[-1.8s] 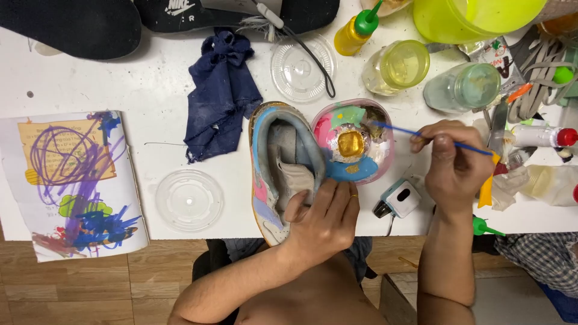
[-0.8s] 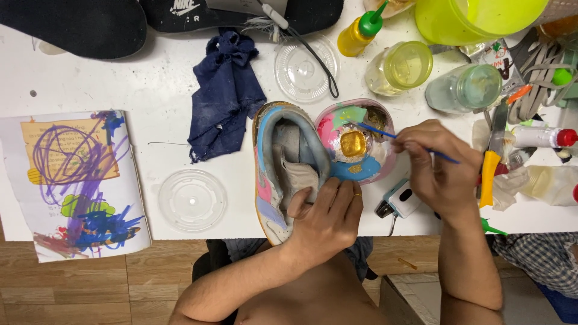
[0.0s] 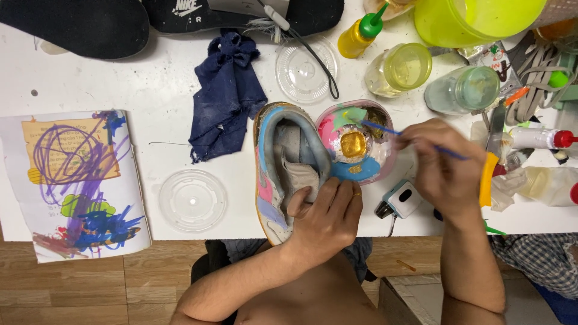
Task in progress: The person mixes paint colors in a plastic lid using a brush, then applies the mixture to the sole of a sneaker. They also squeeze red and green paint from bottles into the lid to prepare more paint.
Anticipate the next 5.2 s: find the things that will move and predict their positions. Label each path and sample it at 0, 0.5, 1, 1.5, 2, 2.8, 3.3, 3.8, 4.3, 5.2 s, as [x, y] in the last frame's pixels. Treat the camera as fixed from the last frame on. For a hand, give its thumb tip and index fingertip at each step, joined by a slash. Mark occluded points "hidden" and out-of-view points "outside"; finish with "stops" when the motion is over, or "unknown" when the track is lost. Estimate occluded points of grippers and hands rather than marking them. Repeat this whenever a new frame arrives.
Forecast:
thin blue paintbrush: [408, 137] [399, 142] [405, 144] [417, 136] [413, 134] [407, 139] [407, 136] [403, 137] [393, 143] [396, 138]
right hand: [418, 141]/[407, 138] [409, 147]/[399, 144] [413, 148]/[404, 147] [430, 137]/[418, 138] [423, 138]/[416, 137] [418, 142]/[408, 141] [416, 139]/[408, 138] [412, 139]/[401, 138] [396, 144]/[387, 146] [400, 143]/[391, 147]

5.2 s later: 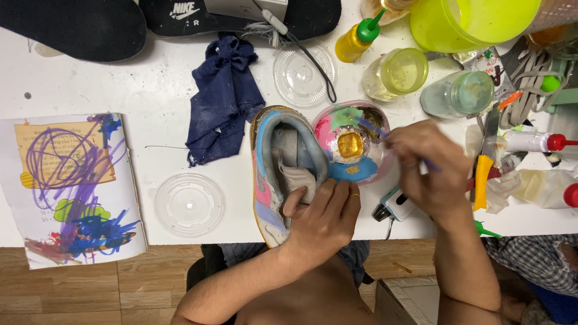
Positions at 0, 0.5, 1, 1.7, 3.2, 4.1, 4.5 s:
right hand: [398, 146]/[389, 150] [390, 147]/[382, 156] [393, 148]/[386, 150] [408, 134]/[399, 137] [382, 144]/[376, 150] [403, 143]/[391, 145] [409, 145]/[402, 149]

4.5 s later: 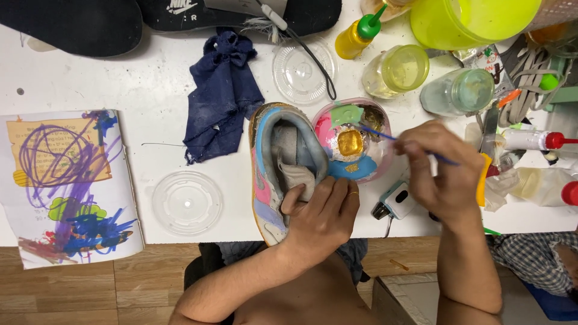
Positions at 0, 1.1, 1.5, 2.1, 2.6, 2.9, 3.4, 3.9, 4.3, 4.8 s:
thin blue paintbrush: [404, 142] [415, 135] [406, 126] [410, 128] stops
small white paint bottle: [523, 139] [523, 139] [523, 139] [523, 139] [523, 139] [528, 136] [460, 192] [369, 172] [370, 148] [390, 121]
small red nozzle cap: [555, 140] [555, 140] [555, 140] [555, 140] [555, 140] [554, 136] [494, 199] [376, 181] [374, 144] [263, 149]
left hand: [335, 187]/[346, 191] [336, 187]/[347, 190] [340, 187]/[349, 192] [363, 187]/[363, 198] [341, 238]/[345, 235] [324, 239]/[323, 237] [427, 224]/[457, 185] [362, 168]/[371, 175] [354, 128]/[363, 139] [233, 149]/[229, 146]
right hand: [410, 142]/[403, 147] [434, 134]/[432, 130] [409, 124]/[409, 121] [462, 313]/[468, 289] [525, 159]/outside [518, 135]/[544, 137] [433, 208]/[480, 184] [355, 173]/[368, 146] [360, 142]/[384, 125] [377, 121]/[393, 105]

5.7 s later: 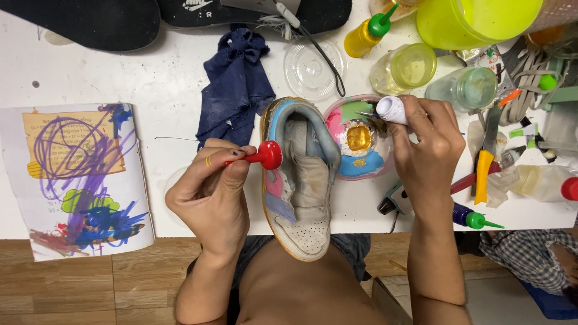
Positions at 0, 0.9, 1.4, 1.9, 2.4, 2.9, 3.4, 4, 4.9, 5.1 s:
small white paint bottle: [395, 110] [391, 109] [390, 111] [404, 112] [410, 119] [404, 128] [494, 155] [474, 131] stops
small red nozzle cap: [267, 155] [268, 157] [268, 157] [296, 147] [388, 114] [411, 119] [533, 149] [502, 130] stops
dark blue paint bottle: [460, 214] [460, 214] [460, 214] [460, 214] [460, 214] [460, 214] [460, 214] [460, 214] [465, 214] [447, 196]
green nozzle cap: [477, 220] [477, 220] [477, 220] [477, 220] [477, 220] [477, 220] [477, 220] [477, 220] [417, 191] [402, 184]
left hand: [242, 163]/[239, 159] [244, 160]/[241, 157] [243, 161]/[242, 158] [281, 150]/[276, 144] [383, 109]/[389, 95] [415, 109]/[417, 97] [515, 177]/[552, 157] [354, 231]/[365, 220] [498, 248]/[510, 248] [450, 201]/[457, 200]
right hand: [405, 117]/[398, 98] [402, 115]/[395, 98] [404, 117]/[395, 99] [394, 114]/[407, 100] [392, 122]/[419, 99] [389, 128]/[412, 100] [481, 148]/[491, 141] [472, 143]/[493, 121] [441, 233]/[462, 201] [417, 199]/[443, 174]

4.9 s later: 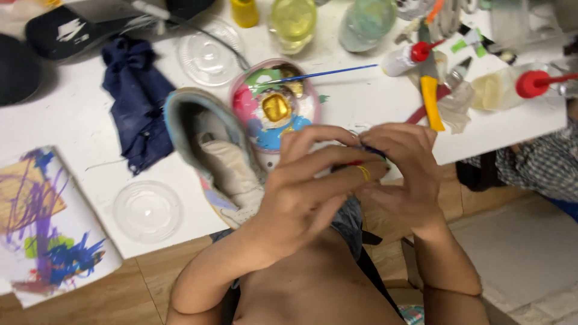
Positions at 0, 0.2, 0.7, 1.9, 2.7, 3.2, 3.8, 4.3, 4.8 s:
dark blue paint bottle: [372, 152] [327, 140] [275, 85] [267, 78] [262, 77] [258, 77] [262, 80] [257, 86] [326, 83]
green nozzle cap: [343, 144] [322, 141] [182, 125] [186, 124] [179, 122] [174, 120] [211, 71] [247, 69] [284, 45]
left hand: [355, 178]/[380, 174] [275, 146]/[285, 143] [76, 130]/[94, 121] [116, 123]/[128, 122] [126, 122]/[135, 119] [133, 121]/[140, 114] [198, 68]/[197, 63] [244, 60]/[246, 51] [258, 50]/[268, 57]
right hand: [353, 179]/[368, 140] [306, 152]/[320, 119] [285, 85]/[283, 69] [300, 81]/[283, 64] [299, 80]/[281, 61] [296, 77]/[282, 61] [276, 91]/[294, 57] [272, 86]/[280, 52] [290, 66]/[301, 77]

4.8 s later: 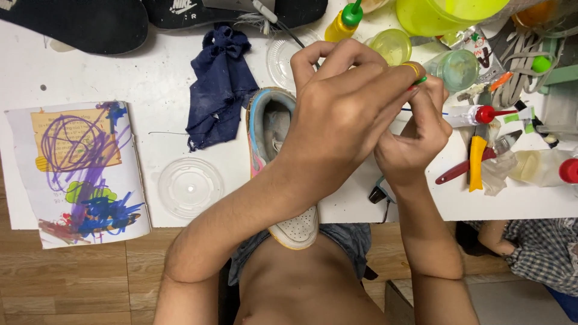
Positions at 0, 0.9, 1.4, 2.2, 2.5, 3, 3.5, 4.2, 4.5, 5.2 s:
thin blue paintbrush: [406, 109] [406, 109] [406, 109] [400, 105] [398, 97] [397, 97] [405, 96] [408, 101] [408, 104] [399, 98]
dark blue paint bottle: [419, 119] [468, 133] [465, 120] stops
green nozzle cap: [419, 80] [495, 137] [489, 130] stops
left hand: [407, 79]/[409, 87] [224, 177]/[208, 154] [242, 213]/[235, 184] [340, 194]/[340, 171] [335, 168]/[338, 160] [348, 161]/[338, 145] [346, 161]/[347, 147] [346, 159]/[353, 144] stops
right hand: [389, 95]/[396, 107] [468, 134]/[480, 143] [421, 124]/[410, 114] [396, 97]/[390, 99] [391, 94]/[386, 98] [393, 96]/[388, 99] [402, 95]/[396, 98] [402, 99]/[394, 104] [398, 99]/[390, 102] [393, 97]/[387, 99]

